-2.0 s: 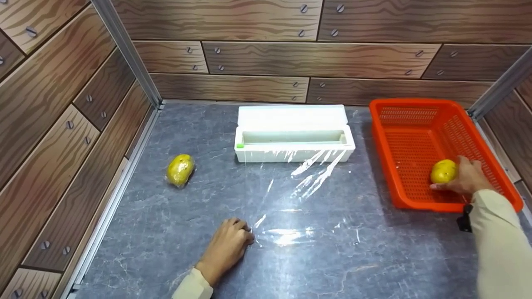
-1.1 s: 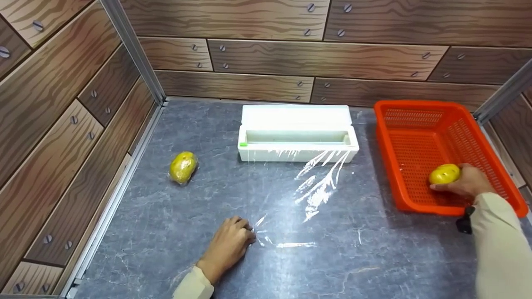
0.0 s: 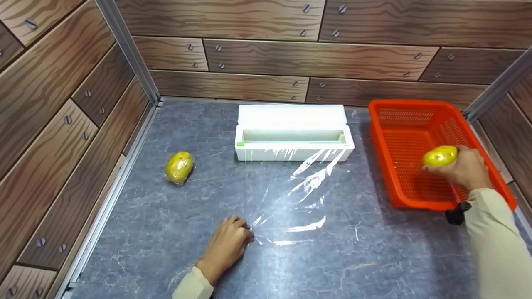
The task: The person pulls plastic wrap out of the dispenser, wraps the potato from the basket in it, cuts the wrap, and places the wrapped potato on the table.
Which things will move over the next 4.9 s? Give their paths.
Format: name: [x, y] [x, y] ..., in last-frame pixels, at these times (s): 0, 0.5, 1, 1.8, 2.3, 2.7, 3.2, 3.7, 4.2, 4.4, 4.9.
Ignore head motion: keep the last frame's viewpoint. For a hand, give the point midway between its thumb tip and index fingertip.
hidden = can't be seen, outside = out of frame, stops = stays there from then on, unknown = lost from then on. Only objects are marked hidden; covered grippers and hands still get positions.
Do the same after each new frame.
yellow potato: [441, 157] [436, 141] [395, 159] [329, 188] [306, 195] [301, 200] [296, 201] [296, 203] [299, 206] stops
right hand: [440, 164] [435, 146] [397, 162] [334, 195] [311, 204] [306, 209] [301, 211] [303, 212] [306, 217] [308, 218] [329, 215]

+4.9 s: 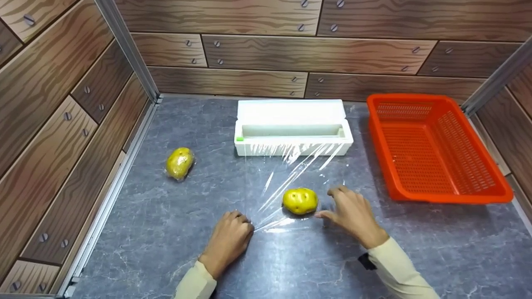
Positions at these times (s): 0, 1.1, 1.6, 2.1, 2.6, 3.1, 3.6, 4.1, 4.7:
yellow potato: [300, 201] [300, 201] [300, 201] [298, 189] [296, 175] [294, 169] stops
clear plastic wrap sheet: [296, 187] [295, 186] [297, 183] [297, 177] [295, 167] stops
left hand: [259, 230] [259, 230] [259, 226] [260, 210] [259, 190] [258, 171] [258, 160] stops
right hand: [329, 209] [341, 229] [347, 219] [350, 201] [346, 177] [341, 162] [338, 154] [334, 160] [336, 160]

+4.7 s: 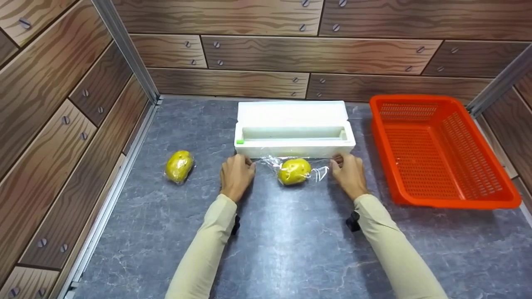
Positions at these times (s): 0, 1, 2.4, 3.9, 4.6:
yellow potato: [294, 172] [295, 165] [290, 153] stops
clear plastic wrap sheet: [294, 167] [295, 163] [289, 161] [306, 158] [306, 158]
left hand: [261, 167] [298, 173] [258, 145] [253, 146] [253, 145]
right hand: [338, 163] [326, 162] [326, 161] [248, 146] [254, 149]

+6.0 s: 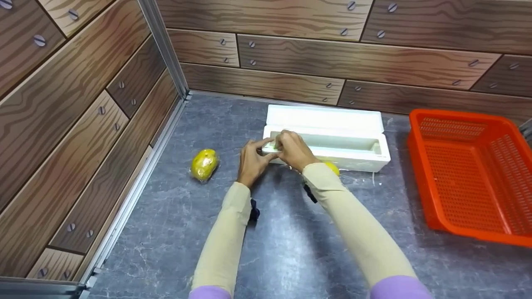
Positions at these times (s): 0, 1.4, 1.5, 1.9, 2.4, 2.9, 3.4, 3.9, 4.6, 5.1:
green slide cutter: [273, 145] [275, 145] [276, 145] [276, 145] [277, 147] hidden hidden hidden hidden [355, 154]
right hand: [285, 155] [291, 156] [292, 156] [293, 156] [285, 157] [290, 157] [294, 156] [328, 158] [357, 161] [367, 162]

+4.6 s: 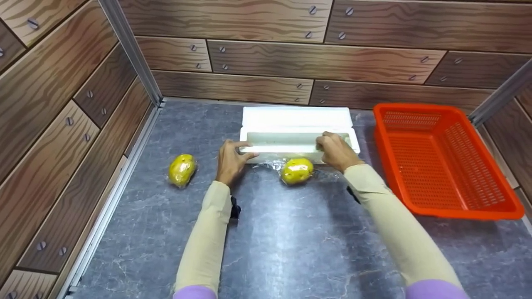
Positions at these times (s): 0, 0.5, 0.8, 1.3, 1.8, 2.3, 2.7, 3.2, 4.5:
yellow potato: [297, 171] [297, 171] [297, 171] [297, 171] [297, 171] [297, 171] [297, 171] [297, 171] [303, 184]
clear plastic wrap sheet: [295, 168] [295, 168] [295, 168] [295, 168] [295, 168] [295, 168] [295, 168] [295, 168] [301, 177]
green slide cutter: hidden [327, 149] hidden hidden hidden hidden [354, 150] hidden [356, 149]
left hand: [263, 154] [263, 154] [262, 154] [263, 154] [263, 154] [263, 154] [263, 152] [261, 152] [305, 187]
right hand: [329, 155] [338, 155] [341, 155] [352, 156] [358, 158] [362, 157] [361, 155] [355, 150] [314, 185]

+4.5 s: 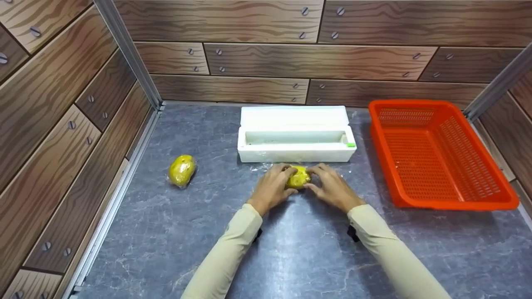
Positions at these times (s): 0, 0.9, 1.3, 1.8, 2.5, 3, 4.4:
yellow potato: [298, 178] [299, 191] [298, 192] [298, 193] [299, 190] [300, 188] [306, 184]
clear plastic wrap sheet: [298, 174] [299, 187] [298, 188] [298, 189] [299, 187] [300, 185] [309, 187]
left hand: [303, 184] [302, 194] [304, 194] [305, 193] [305, 187] [306, 183] [318, 188]
right hand: [312, 182] [310, 196] [308, 197] [307, 198] [307, 196] [308, 193] [327, 198]

